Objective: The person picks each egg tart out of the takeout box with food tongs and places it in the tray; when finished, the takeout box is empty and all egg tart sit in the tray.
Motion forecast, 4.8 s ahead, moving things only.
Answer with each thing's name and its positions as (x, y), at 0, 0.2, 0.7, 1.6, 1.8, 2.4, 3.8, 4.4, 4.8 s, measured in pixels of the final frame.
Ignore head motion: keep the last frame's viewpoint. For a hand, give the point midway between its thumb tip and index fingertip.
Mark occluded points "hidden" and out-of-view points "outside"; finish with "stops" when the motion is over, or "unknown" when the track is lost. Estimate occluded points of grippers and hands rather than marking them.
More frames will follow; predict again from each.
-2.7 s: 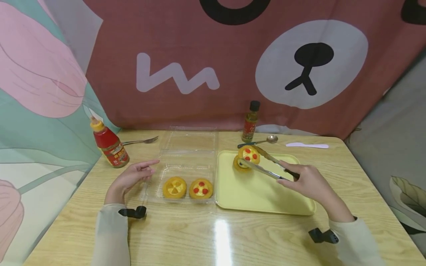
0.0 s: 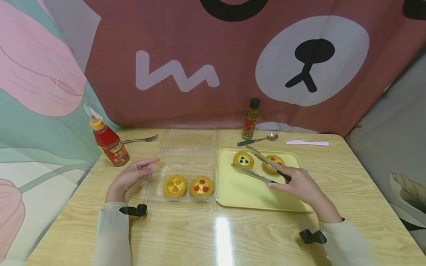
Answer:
metal food tongs: (263, 167) (248, 168) (214, 175) (197, 179) (197, 179) (197, 182) (251, 169) (272, 182) (270, 187)
egg tart with yellow fruit: (175, 186) (175, 186) (175, 186) (175, 186) (175, 186) (175, 186) (226, 167) (244, 179) (243, 183)
right hand: (272, 175) (257, 174) (222, 177) (205, 179) (203, 180) (201, 183) (261, 174) (277, 187) (276, 191)

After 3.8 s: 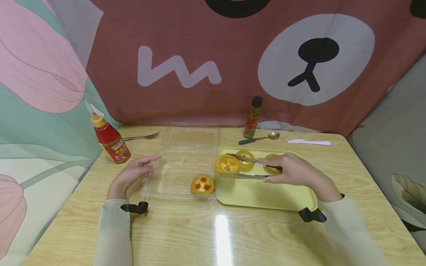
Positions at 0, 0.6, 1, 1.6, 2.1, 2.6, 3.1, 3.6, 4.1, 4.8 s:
metal food tongs: (253, 168) (273, 182) (272, 186) (275, 189) (278, 183) (248, 173) (226, 175) (222, 177) stops
egg tart with yellow fruit: (228, 166) (245, 178) (245, 182) stops
right hand: (262, 173) (278, 187) (278, 191) (282, 193) (286, 188) (255, 176) (233, 176) (227, 178) (224, 179) (227, 181)

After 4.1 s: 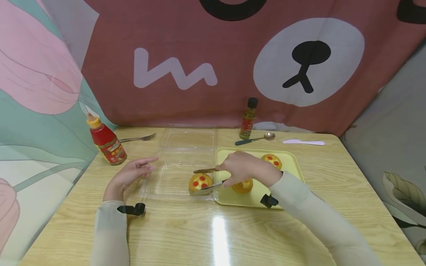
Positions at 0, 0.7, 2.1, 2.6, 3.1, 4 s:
metal food tongs: (218, 177) (218, 179) (294, 181) (300, 190) (308, 193) (329, 179)
egg tart with red berries: (200, 184) (199, 184) (268, 176) (276, 187) stops
right hand: (221, 179) (223, 181) (301, 186) (309, 195) (316, 196) (331, 176)

